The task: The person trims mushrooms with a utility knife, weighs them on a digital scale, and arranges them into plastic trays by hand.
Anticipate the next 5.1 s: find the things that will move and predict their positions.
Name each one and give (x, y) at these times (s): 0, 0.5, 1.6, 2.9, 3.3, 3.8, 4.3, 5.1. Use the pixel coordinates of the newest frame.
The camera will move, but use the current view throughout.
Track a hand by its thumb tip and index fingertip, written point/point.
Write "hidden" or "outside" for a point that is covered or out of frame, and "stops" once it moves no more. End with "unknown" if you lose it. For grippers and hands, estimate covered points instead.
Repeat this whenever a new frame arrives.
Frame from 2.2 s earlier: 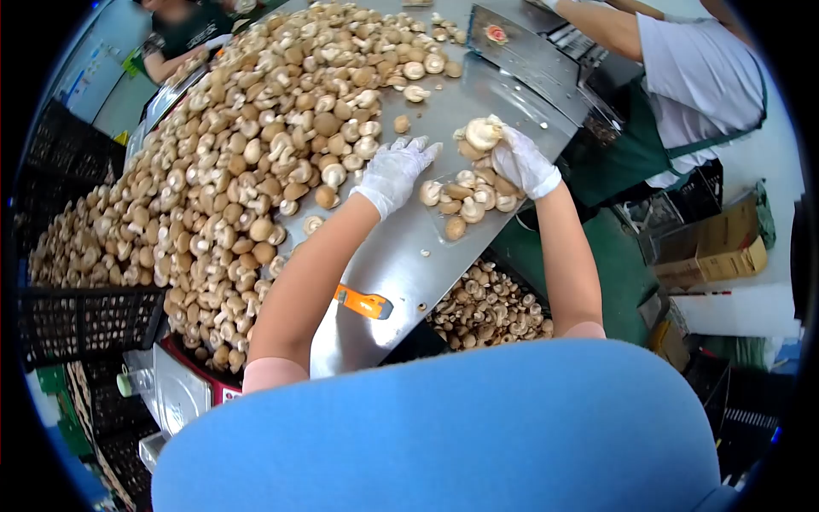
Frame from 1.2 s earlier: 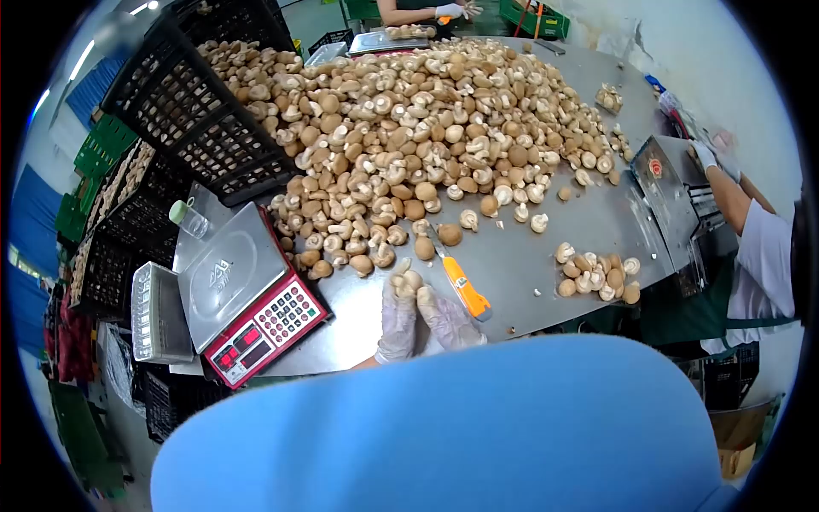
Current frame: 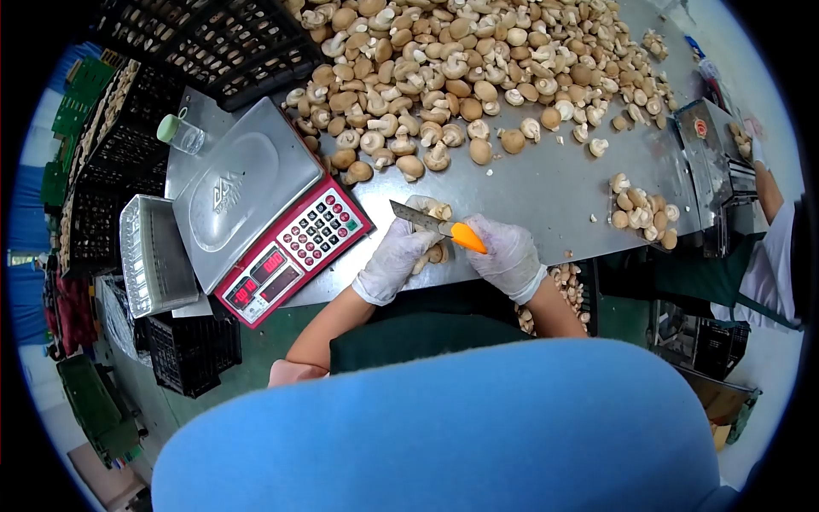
orange utility knife: (463, 234) (524, 216) (501, 196) (438, 190) stops
clear plastic tray: (141, 255) (141, 255) (141, 255) (132, 256) (133, 253) (137, 250) (248, 186) (245, 185)
small handful of mushrooms: (431, 230) (424, 218) (417, 218) hidden hidden hidden (369, 186) (248, 174)
left hand: (436, 220)/(444, 211) (440, 225)/(440, 202) (425, 226)/(407, 188) (143, 249)/(146, 261) (143, 249)/(145, 256) (141, 249)/(143, 260) (241, 237)/(242, 215) (384, 204)/(379, 163)
right hand: (463, 245)/(462, 230) (517, 223)/(518, 207) (497, 208)/(510, 180) (456, 213)/(437, 222) (456, 214)/(438, 223) (461, 214)/(441, 221) (362, 206)/(354, 185) (435, 172)/(432, 117)

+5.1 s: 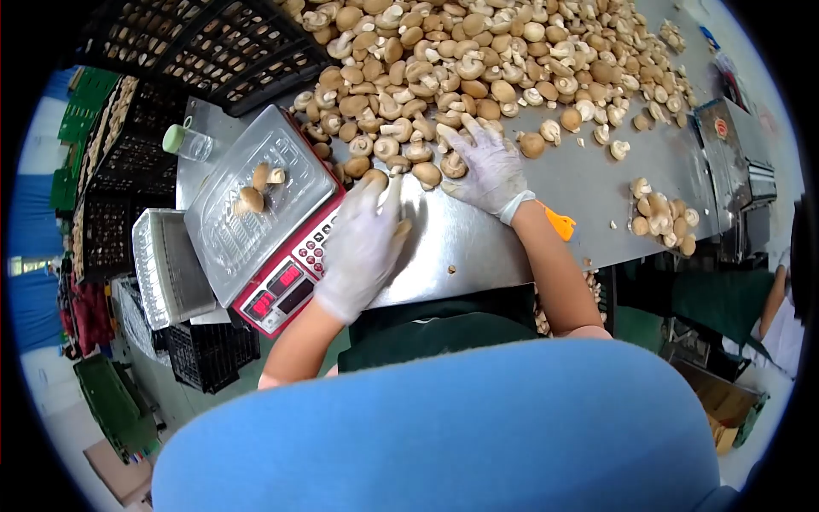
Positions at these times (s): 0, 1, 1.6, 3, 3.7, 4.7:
large handful of mushrooms: (409, 156) (425, 138) (420, 142) (243, 213) (254, 191) (260, 211)
left hand: (400, 220)/(394, 179) (433, 161)/(400, 109) (427, 160)/(408, 122) (232, 245)/(211, 209) (228, 198)/(220, 163) (222, 139)/(216, 124)
right hand: (452, 180)/(448, 123) (436, 154)/(421, 114) (425, 169)/(415, 112) (256, 219)/(211, 194) (221, 129)/(225, 143) (391, 159)/(381, 130)

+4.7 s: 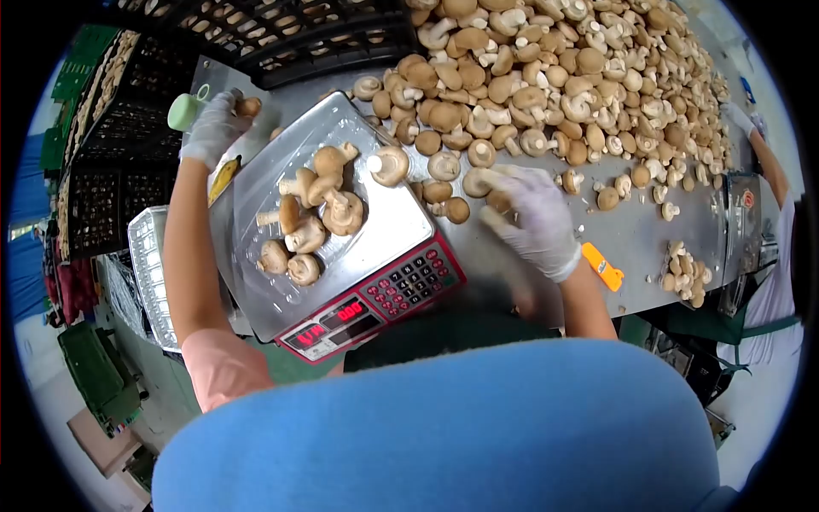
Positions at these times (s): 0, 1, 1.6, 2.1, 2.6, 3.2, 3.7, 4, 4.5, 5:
orange utility knife: (598, 264) (598, 264) (598, 264) (598, 264) (598, 264) (598, 264) (598, 264) (592, 259) (559, 312) (510, 315)
large handful of mushrooms: (314, 233) (314, 233) (314, 233) (314, 233) (297, 264) (306, 257) stops
brown mushroom: (248, 108) (256, 270) (266, 272) (236, 293) (263, 310) (267, 311) (245, 385) (297, 375) (464, 315) (473, 316)
handful of brown mushrooms: (496, 195) (450, 197) (459, 186) (384, 236) (298, 263) (289, 224) (298, 221) (298, 221) hidden hidden
left hand: (250, 119)/(241, 98) (267, 297)/(230, 256) (274, 294)/(251, 276) (257, 312)/(218, 294) (278, 331)/(241, 302) (279, 330)/(248, 307) (237, 413)/(222, 366) (313, 403)/(277, 351) (488, 341)/(473, 298) (496, 335)/(487, 299)
right hand: (496, 204)/(493, 170) (453, 222)/(435, 189) (460, 215)/(453, 170) (381, 265)/(337, 209) (306, 300)/(250, 233) (274, 243)/(262, 209) (530, 178)/(530, 157) (594, 241)/(608, 233) (548, 312)/(554, 295) (510, 324)/(516, 307)

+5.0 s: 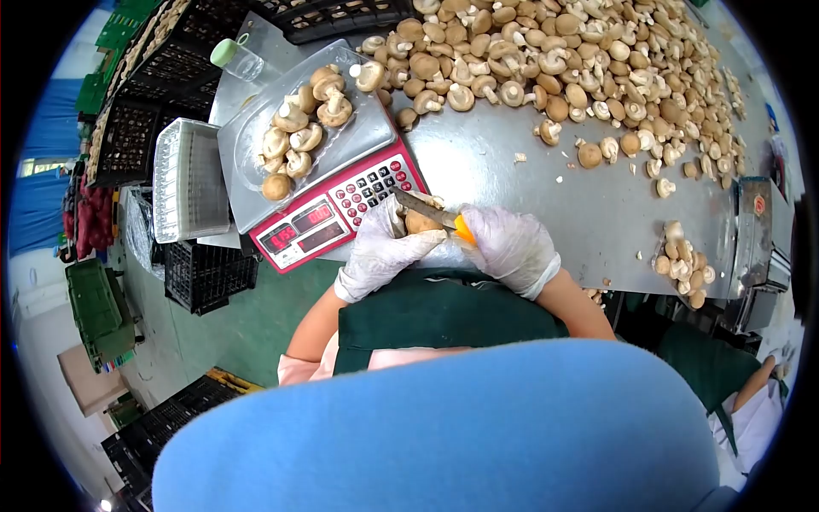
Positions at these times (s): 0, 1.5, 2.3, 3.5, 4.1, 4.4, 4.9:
orange utility knife: (461, 227) (522, 206) stops
brown mushroom: (422, 220) (249, 164) stops
brown mushroom with white stem: hidden hidden hidden (459, 95) (402, 195) (366, 204) (258, 124)
left hand: (439, 237)/(437, 203) (204, 222)/(186, 203) (236, 203)/(218, 178) (235, 187)/(210, 162) (409, 219)/(400, 152) (384, 224)/(366, 168) (274, 143)/(248, 102)
right hand: (462, 239)/(470, 224) (469, 75)/(452, 70) (328, 32)/(343, 19) (460, 83)/(466, 75) (405, 181)/(399, 169) (379, 76)/(360, 63) (337, 59)/(339, 49)

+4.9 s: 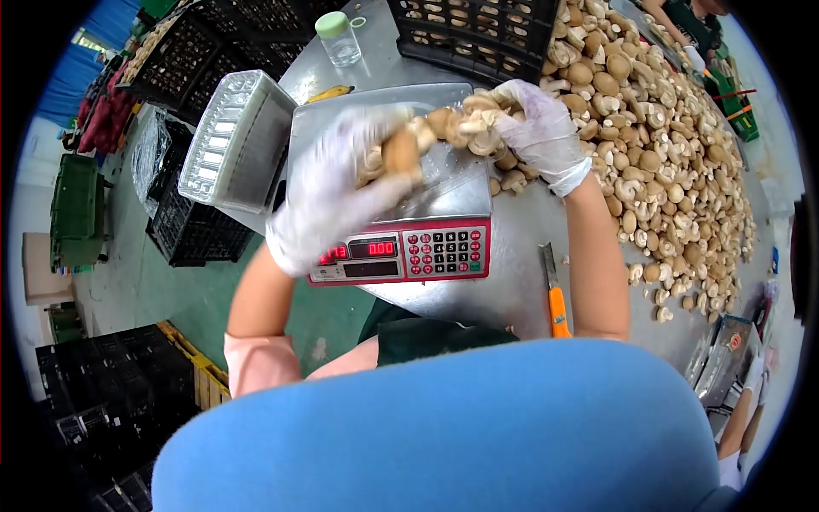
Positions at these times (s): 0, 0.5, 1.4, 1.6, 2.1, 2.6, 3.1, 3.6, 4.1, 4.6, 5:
clear plastic tray: (416, 151) (416, 151) (416, 151) (416, 151) (416, 151) (416, 151) (416, 151) (416, 151) (416, 151) (398, 160) (428, 174)
large handful of mushrooms: (379, 182) (379, 182) (379, 182) (379, 182) (379, 182) (379, 182) (379, 182) (379, 182) (379, 182) (383, 185) (403, 202)
brown mushroom: (332, 166) (332, 166) (332, 166) (332, 166) (332, 166) (332, 166) (332, 166) (332, 166) (332, 166) (331, 166) (355, 171)
brown mushroom with white stem: (403, 151) (378, 98) (304, 129) (289, 133) (293, 154) (348, 164) (368, 166) (368, 166) (368, 166) (370, 167) (389, 184)
pair of mushrooms: (484, 124) (467, 132) (432, 146) (422, 144) (397, 140) (413, 104) (590, 184) (567, 181) (482, 92) hidden hidden
left hand: (410, 180)/(402, 120) (392, 117)/(380, 71) (308, 148)/(298, 103) (295, 153)/(284, 110) (299, 169)/(286, 132) (347, 184)/(340, 137) (293, 180)/(275, 137) (288, 205)/(279, 171) (317, 194)/(313, 155) (296, 191)/(298, 168) (365, 197)/(361, 163)
right hand: (483, 118)/(485, 106) (464, 135)/(470, 117) (429, 148)/(419, 125) (393, 153)/(377, 139) (390, 151)/(388, 132) (416, 99)/(422, 99) (608, 174)/(592, 150) (586, 157)/(562, 147) (458, 94)/(482, 90) (490, 101)/(491, 98) (521, 156)/(523, 160)

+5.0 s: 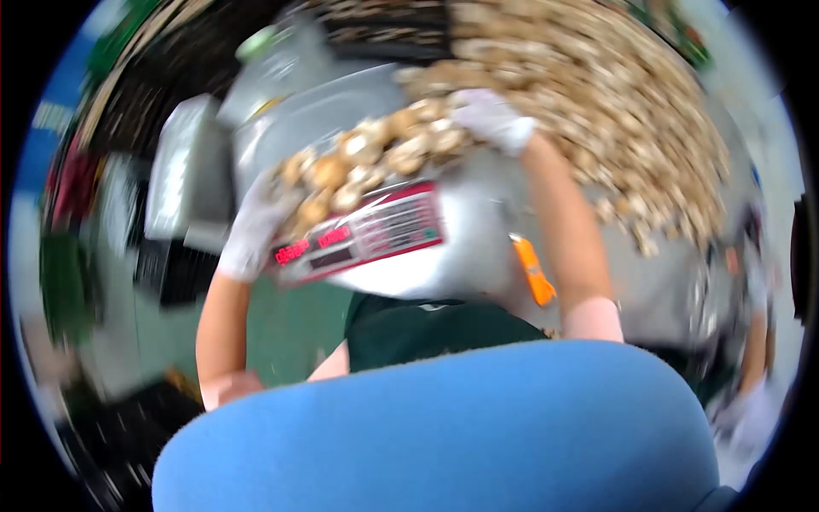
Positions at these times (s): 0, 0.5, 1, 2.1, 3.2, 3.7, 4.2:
clear plastic tray: (365, 156) (596, 275) (648, 286) (668, 315) (631, 302) (483, 181) (332, 153)
large handful of mushrooms: (346, 187) (579, 277) (639, 286) (659, 317) (617, 300) (454, 195) (319, 174)
brown mushroom: (296, 169) (569, 241) hidden hidden hidden hidden hidden
brown mushroom with white stem: (328, 173) (578, 267) (645, 280) (665, 313) (625, 292) (452, 179) (305, 157)
left hand: (305, 189)/(299, 160) (564, 262)/(567, 227) (585, 264)/(587, 231) (360, 182)/(357, 154) (610, 278)/(610, 271) (404, 193)/(407, 175) (245, 180)/(257, 173)
right hand: (450, 117)/(456, 121) (642, 294)/(640, 292) (680, 315)/(677, 320) (631, 324)/(633, 333) (655, 336)/(656, 334) (569, 197)/(579, 198) (434, 122)/(442, 135)

